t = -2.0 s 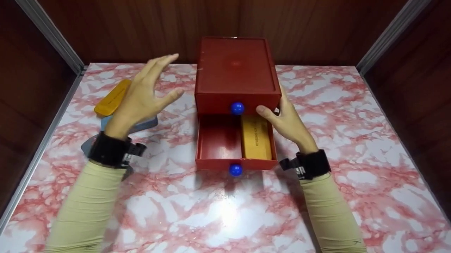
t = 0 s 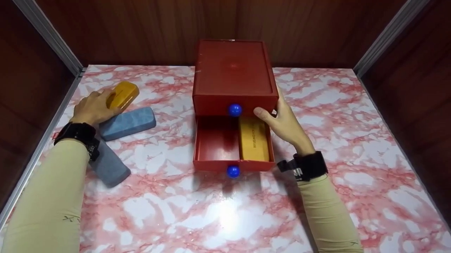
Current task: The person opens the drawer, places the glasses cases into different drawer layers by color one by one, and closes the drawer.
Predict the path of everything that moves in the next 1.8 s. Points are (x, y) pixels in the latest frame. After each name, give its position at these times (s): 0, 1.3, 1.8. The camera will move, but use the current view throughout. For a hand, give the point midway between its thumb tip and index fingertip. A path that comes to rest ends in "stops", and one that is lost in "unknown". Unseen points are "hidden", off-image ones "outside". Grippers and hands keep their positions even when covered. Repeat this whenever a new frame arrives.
yellow glasses case: (118, 99) (117, 95) (115, 86)
left hand: (122, 97) (122, 92) (120, 86)

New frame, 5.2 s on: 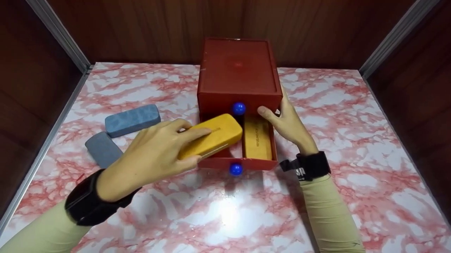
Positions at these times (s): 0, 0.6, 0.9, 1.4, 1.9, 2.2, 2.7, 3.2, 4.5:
yellow glasses case: (207, 138) (223, 137) (225, 137) (222, 133) (229, 127) (231, 126) (232, 129) (232, 130) (225, 137)
left hand: (208, 141) (227, 137) (228, 135) (219, 137) (225, 132) (229, 131) (234, 128) (238, 128) (232, 128)

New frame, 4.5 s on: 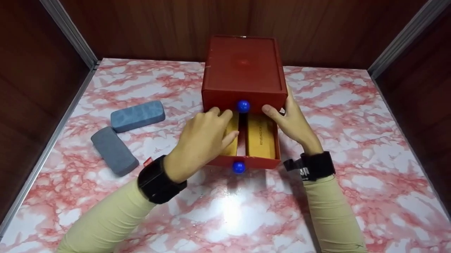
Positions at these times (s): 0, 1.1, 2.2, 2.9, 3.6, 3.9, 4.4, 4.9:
red drawer with blue knob: (240, 146) (240, 146) (240, 146) (241, 146) (241, 141) (242, 140) (240, 136) (240, 130)
left hand: (236, 126) (231, 166) (246, 175) (247, 165) (247, 158) (249, 156) (247, 148) (248, 137)

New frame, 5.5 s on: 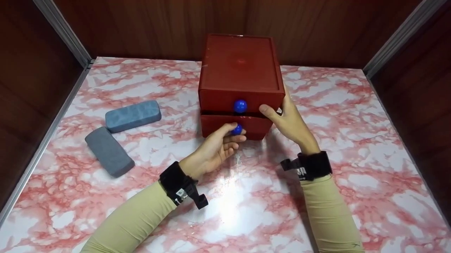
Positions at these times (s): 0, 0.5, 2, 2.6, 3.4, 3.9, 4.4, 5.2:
left hand: (244, 126) (243, 122) (238, 133) (235, 137) (239, 136) (242, 135) (242, 137) (242, 141)
right hand: (268, 91) (268, 91) (267, 100) (263, 105) (261, 108) stops

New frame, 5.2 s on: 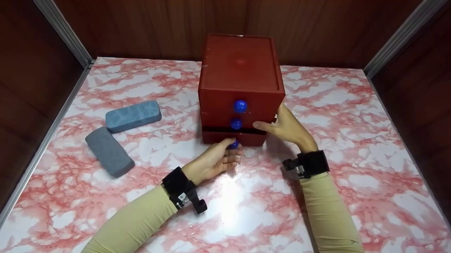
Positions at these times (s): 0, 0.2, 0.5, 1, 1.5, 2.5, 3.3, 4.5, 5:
red drawer with blue knob: (235, 136) (235, 137) (235, 139) (234, 142) (234, 144) (234, 149) (234, 153) (234, 157) (234, 157)
left hand: (242, 141) (242, 143) (242, 145) (242, 150) (242, 154) (242, 163) (242, 169) (243, 179) (244, 185)

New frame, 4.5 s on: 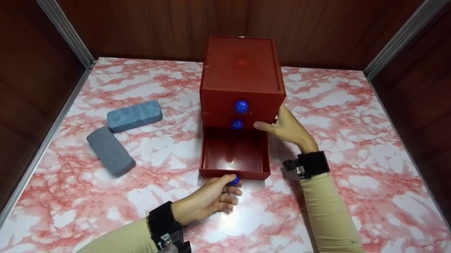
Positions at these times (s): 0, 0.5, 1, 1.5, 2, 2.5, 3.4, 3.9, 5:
blue glasses case: (135, 116) (135, 116) (135, 116) (135, 116) (135, 116) (135, 116) (137, 115) (139, 115) (147, 120)
left hand: (243, 179) (244, 185) (243, 185) (202, 127) (179, 99) (161, 103) (138, 114) (142, 114) (152, 120)

